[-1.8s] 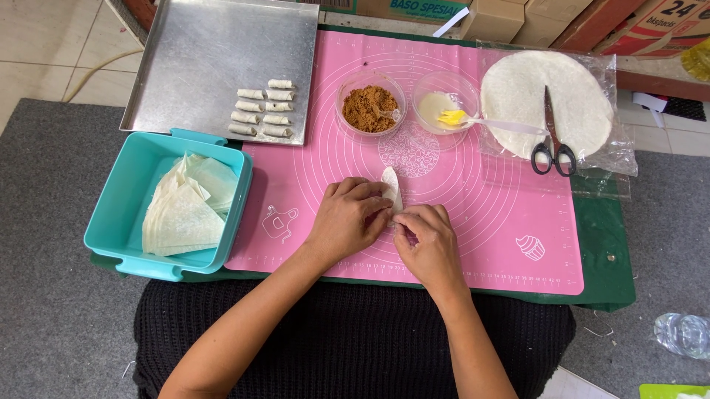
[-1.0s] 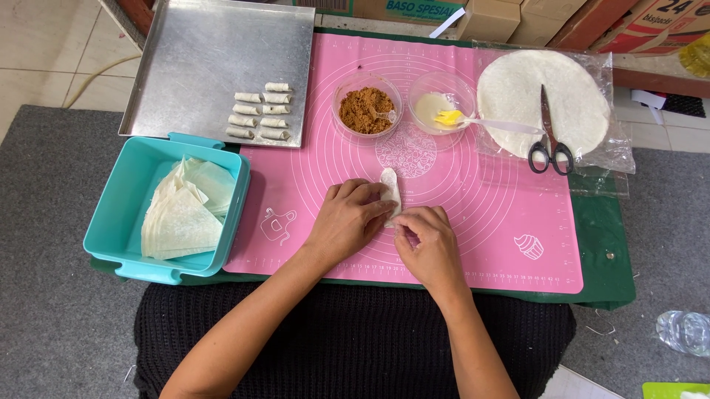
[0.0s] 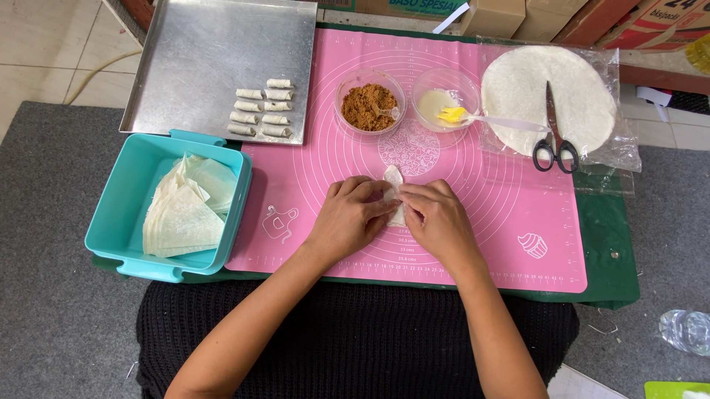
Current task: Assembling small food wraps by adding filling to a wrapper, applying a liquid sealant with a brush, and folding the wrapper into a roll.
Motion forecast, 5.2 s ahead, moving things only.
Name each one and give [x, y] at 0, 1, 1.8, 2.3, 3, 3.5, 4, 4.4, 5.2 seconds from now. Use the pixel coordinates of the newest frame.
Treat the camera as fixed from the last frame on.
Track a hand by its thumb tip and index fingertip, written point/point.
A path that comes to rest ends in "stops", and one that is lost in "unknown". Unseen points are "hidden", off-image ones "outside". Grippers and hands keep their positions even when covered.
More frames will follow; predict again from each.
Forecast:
left hand: [385, 217]/[394, 209] [381, 229]/[388, 224] [390, 216]/[386, 213] [387, 218]/[383, 214] [387, 213]/[386, 207] [389, 215]/[389, 207] [389, 208]/[384, 208] [386, 206]/[387, 202] [385, 207]/[387, 198]
right hand: [411, 209]/[397, 199] [407, 213]/[397, 202] [401, 230]/[403, 215] [407, 216]/[403, 213] [406, 214]/[403, 208] [404, 214]/[402, 211] [405, 208]/[403, 205] stops

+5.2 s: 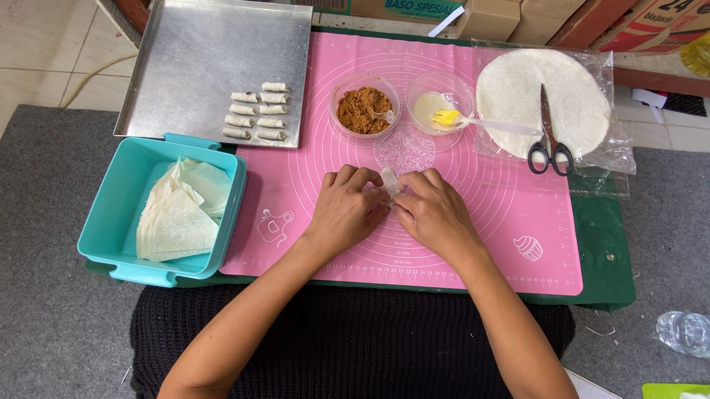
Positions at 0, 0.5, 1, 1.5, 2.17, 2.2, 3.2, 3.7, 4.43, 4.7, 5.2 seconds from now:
left hand: [380, 209]/[382, 200] [383, 203]/[381, 197] [381, 203]/[382, 190] [381, 203]/[382, 196] [381, 200]/[381, 191] [381, 199]/[381, 192] [379, 197]/[378, 191] [380, 199]/[380, 192] [378, 194]/[378, 189] [378, 194]/[378, 188] [382, 186]/[379, 183]
right hand: [401, 205]/[401, 204] [403, 202]/[399, 198] [397, 199]/[398, 199] [400, 202]/[401, 201] [397, 198]/[397, 197] [397, 198]/[397, 197] [400, 193]/[399, 192] [400, 197]/[397, 193] [399, 191]/[396, 188] stops

